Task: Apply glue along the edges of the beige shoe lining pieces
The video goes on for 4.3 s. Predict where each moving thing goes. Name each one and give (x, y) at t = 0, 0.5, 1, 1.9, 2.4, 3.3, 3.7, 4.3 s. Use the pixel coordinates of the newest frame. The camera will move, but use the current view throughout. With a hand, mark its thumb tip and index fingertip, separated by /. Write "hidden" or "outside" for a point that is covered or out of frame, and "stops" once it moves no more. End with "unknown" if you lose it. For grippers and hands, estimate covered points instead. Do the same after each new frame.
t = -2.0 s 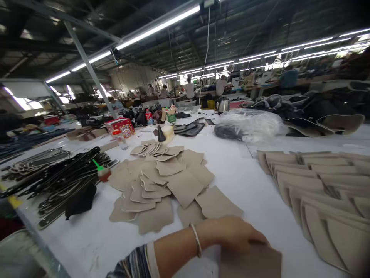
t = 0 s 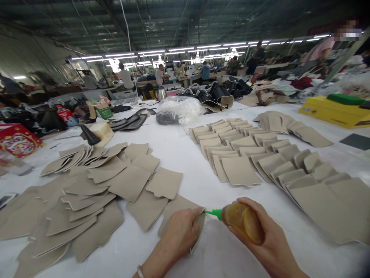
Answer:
amber glue bottle with green nozzle: (240, 219) (241, 220) (244, 223) (243, 228) (238, 247) (244, 239) (245, 244) (248, 226)
right hand: (234, 224)/(240, 203) (234, 225)/(239, 206) (237, 223)/(241, 205) (237, 233)/(241, 214) (236, 250)/(236, 223) (239, 244)/(240, 222) (241, 248)/(240, 223) (242, 233)/(244, 213)

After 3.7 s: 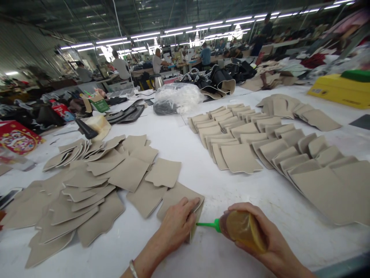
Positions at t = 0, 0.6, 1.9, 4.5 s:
beige shoe lining piece: (181, 207) (182, 206) (182, 205) (250, 168)
amber glue bottle with green nozzle: (242, 229) (245, 212) (242, 228) (347, 205)
left hand: (191, 213)/(200, 200) (193, 213)/(203, 201) (192, 212)/(204, 199) (229, 174)/(210, 156)
right hand: (238, 232)/(237, 209) (240, 218)/(243, 200) (239, 232)/(241, 212) (361, 203)/(344, 195)

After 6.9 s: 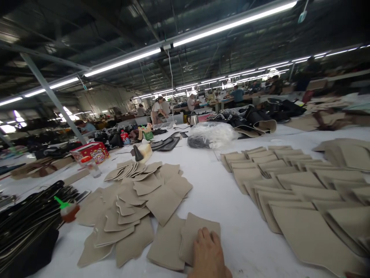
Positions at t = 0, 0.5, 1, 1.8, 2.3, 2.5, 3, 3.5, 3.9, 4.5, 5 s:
beige shoe lining piece: (199, 239) (199, 239) (200, 242) (199, 240) (203, 246) stops
amber glue bottle with green nozzle: hidden hidden outside outside (277, 264) (264, 256) (262, 251) (268, 257) (270, 265) (270, 267) outside
left hand: (223, 275)/(214, 237) (218, 271)/(214, 245) (217, 267)/(215, 243) (212, 251)/(215, 241) (213, 252)/(225, 239) (212, 252)/(225, 237) (214, 254)/(226, 239) (216, 255)/(226, 243) (215, 256)/(225, 244) (214, 256)/(222, 244) (215, 258)/(222, 245)

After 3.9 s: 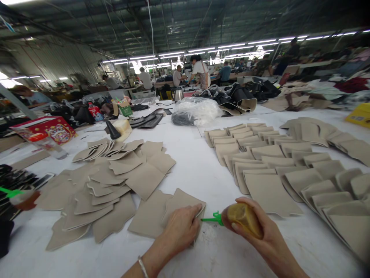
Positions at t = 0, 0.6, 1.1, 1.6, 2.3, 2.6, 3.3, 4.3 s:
amber glue bottle with green nozzle: (241, 219) (241, 221) (239, 239) (241, 224) (245, 223) (242, 229) (242, 248) (252, 241)
right hand: (234, 218)/(238, 201) (236, 227)/(238, 208) (237, 238)/(236, 215) (237, 228)/(240, 210) (242, 228)/(244, 210) (239, 229)/(240, 210) (238, 252)/(240, 228) (254, 238)/(253, 222)

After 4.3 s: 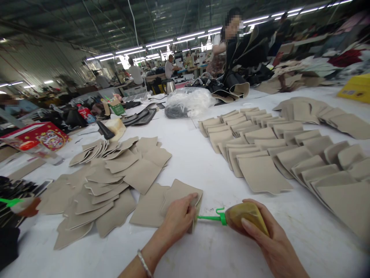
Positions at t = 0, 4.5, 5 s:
beige shoe lining piece: (182, 202) (285, 201) (285, 201)
beige shoe lining piece: (150, 206) hidden (177, 214)
amber glue bottle with green nozzle: (245, 219) hidden (308, 227)

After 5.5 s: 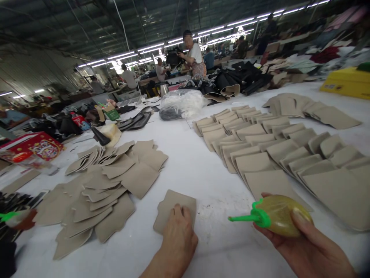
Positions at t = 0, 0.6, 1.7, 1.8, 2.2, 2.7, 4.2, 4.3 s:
amber glue bottle with green nozzle: (282, 215) (231, 206) (224, 204) (225, 205) (226, 206) (225, 209) (227, 221) (226, 223)
left hand: (187, 233)/(187, 215) (181, 210)/(191, 196) (187, 212)/(192, 196) (186, 212)/(192, 196) (187, 212)/(192, 196) (187, 214)/(191, 199) (190, 216)/(190, 199) (190, 216)/(190, 199)
right hand: (291, 209)/(271, 198) (225, 207)/(231, 188) (218, 206)/(222, 189) (218, 206)/(222, 189) (219, 208)/(222, 191) (219, 212)/(221, 194) (224, 224)/(223, 203) (224, 225)/(221, 204)

